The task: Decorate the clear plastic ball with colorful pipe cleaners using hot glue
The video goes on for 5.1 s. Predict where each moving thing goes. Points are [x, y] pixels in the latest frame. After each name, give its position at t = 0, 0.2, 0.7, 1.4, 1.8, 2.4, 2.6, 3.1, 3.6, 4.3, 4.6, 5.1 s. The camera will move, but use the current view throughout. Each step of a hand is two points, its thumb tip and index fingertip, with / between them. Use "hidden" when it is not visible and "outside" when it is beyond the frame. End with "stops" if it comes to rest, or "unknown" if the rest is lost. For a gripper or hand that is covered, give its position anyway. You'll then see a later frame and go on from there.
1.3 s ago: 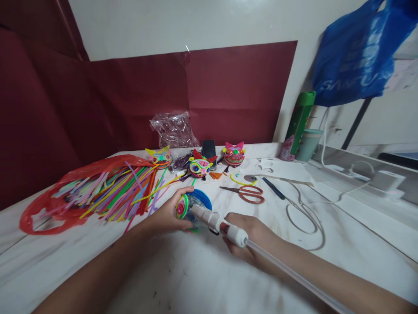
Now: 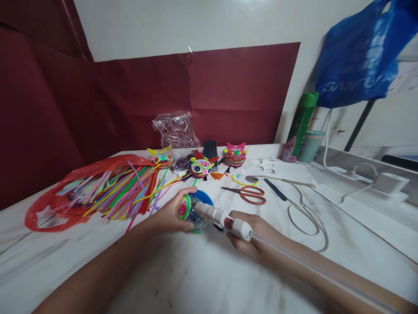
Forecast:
clear plastic ball with pipe cleaners: [196, 209] [196, 209] [195, 210] [194, 207] [199, 210] [203, 216] [203, 216] stops
white hot glue gun: [223, 222] [223, 224] [224, 223] [247, 194] stops
left hand: [192, 227]/[196, 191] [191, 226]/[195, 191] [191, 225]/[195, 191] [193, 221]/[192, 189] [199, 226]/[197, 191] [198, 204]/[200, 191] [199, 205]/[200, 192] [200, 213]/[199, 197] [201, 218]/[200, 200] [199, 213]/[199, 198] stops
right hand: [231, 232]/[235, 239] [232, 236]/[234, 242] [234, 235]/[235, 241] [256, 200]/[256, 200] [238, 211]/[229, 195] [221, 236]/[208, 206] [221, 237]/[208, 207] [223, 238]/[209, 211] [224, 238]/[212, 215] [223, 238]/[210, 211] stops

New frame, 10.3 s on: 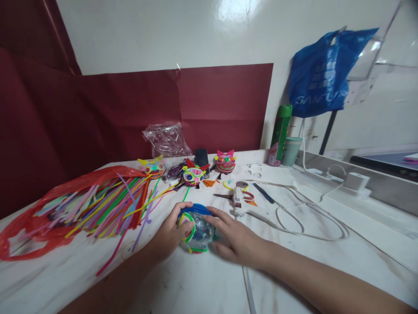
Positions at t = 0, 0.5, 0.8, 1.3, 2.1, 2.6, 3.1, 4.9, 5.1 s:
clear plastic ball with pipe cleaners: [196, 229] [196, 228] [196, 229] [197, 229] [196, 229] [196, 229] [196, 228] [179, 214] [179, 212]
left hand: [193, 221]/[191, 207] [193, 221]/[191, 207] [193, 222]/[191, 208] [192, 221]/[191, 207] [192, 221]/[191, 207] [192, 221]/[192, 208] [192, 221]/[191, 207] [173, 213]/[172, 199] [174, 211]/[173, 199]
right hand: [218, 246]/[203, 219] [218, 246]/[203, 218] [217, 246]/[202, 219] [217, 244]/[203, 218] [217, 246]/[203, 219] [217, 246]/[203, 219] [217, 246]/[202, 219] [198, 225]/[183, 207] [198, 226]/[183, 205]

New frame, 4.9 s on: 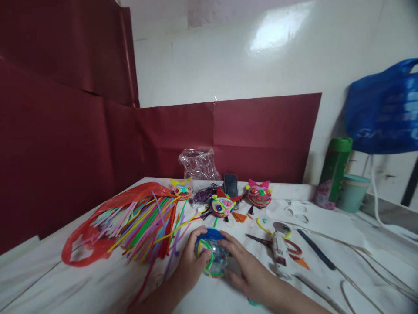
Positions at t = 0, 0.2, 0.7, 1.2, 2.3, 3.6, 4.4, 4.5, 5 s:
left hand: [207, 251]/[206, 233] [208, 248]/[206, 231] [208, 247]/[205, 231] [208, 247]/[206, 231] [210, 246]/[206, 231] stops

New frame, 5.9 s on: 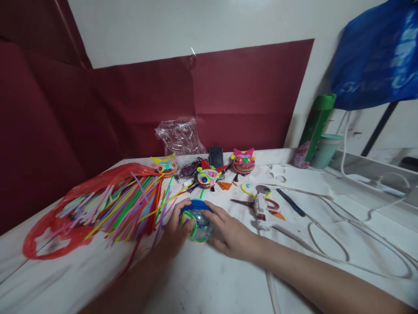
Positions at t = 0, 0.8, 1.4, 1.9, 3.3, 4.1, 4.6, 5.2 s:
right hand: [214, 240]/[201, 214] [215, 241]/[201, 213] [215, 241]/[201, 214] [215, 238]/[202, 214] [215, 226]/[207, 208] [214, 233]/[203, 212] [230, 202]/[221, 190] [281, 227]/[270, 215]

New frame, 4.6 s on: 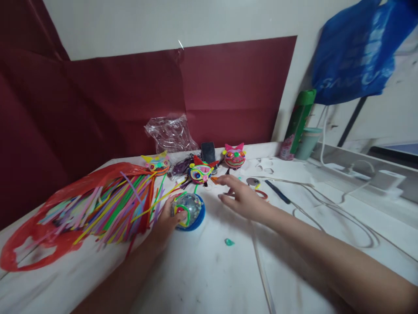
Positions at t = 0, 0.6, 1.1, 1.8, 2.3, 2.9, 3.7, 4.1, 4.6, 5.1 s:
white hot glue gun: [250, 201] [250, 201] [239, 211] [219, 232] [221, 238] stops
left hand: [183, 212]/[179, 196] [180, 216]/[182, 194] [182, 219]/[183, 196] [183, 220]/[184, 195] [183, 222]/[185, 196] [184, 221]/[185, 197] stops
right hand: [220, 196]/[211, 185] [268, 215]/[258, 205] [242, 224]/[241, 227] [227, 238]/[229, 244] [225, 251]/[229, 248] [227, 248]/[230, 249] [230, 247]/[233, 250] [230, 245]/[234, 251] [231, 247]/[235, 251] [231, 244]/[235, 250]

